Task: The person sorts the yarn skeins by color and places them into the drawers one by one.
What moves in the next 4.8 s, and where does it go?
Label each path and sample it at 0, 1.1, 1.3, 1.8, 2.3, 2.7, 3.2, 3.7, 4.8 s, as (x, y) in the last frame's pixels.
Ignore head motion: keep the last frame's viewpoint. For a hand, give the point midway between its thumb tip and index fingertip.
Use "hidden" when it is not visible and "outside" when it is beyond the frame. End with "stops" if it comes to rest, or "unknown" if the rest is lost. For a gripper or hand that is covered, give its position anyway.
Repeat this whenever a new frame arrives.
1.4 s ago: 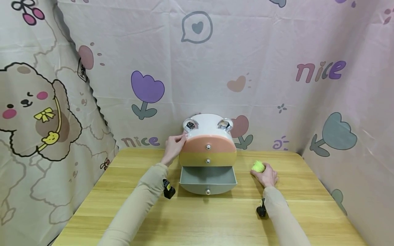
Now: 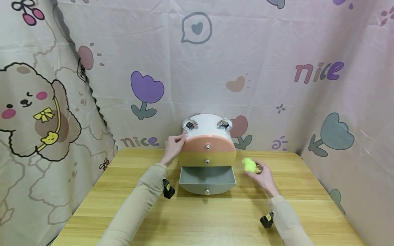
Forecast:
yellow-green yarn skein: (250, 165) (228, 168) (224, 168) (200, 171) stops
right hand: (247, 167) (225, 171) (222, 171) (224, 170) (224, 172) (220, 183) (216, 189) (209, 194) (203, 196)

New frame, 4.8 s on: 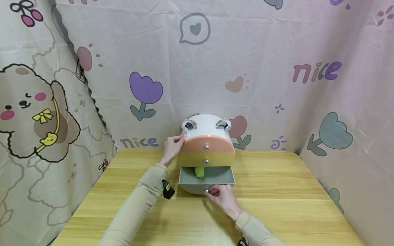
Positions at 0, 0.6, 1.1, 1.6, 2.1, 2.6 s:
gray-green drawer with silver knob: (207, 182) (207, 180) (206, 176) (206, 173) (205, 171) hidden
right hand: (202, 196) (204, 193) (202, 185) (202, 180) (202, 177) unknown

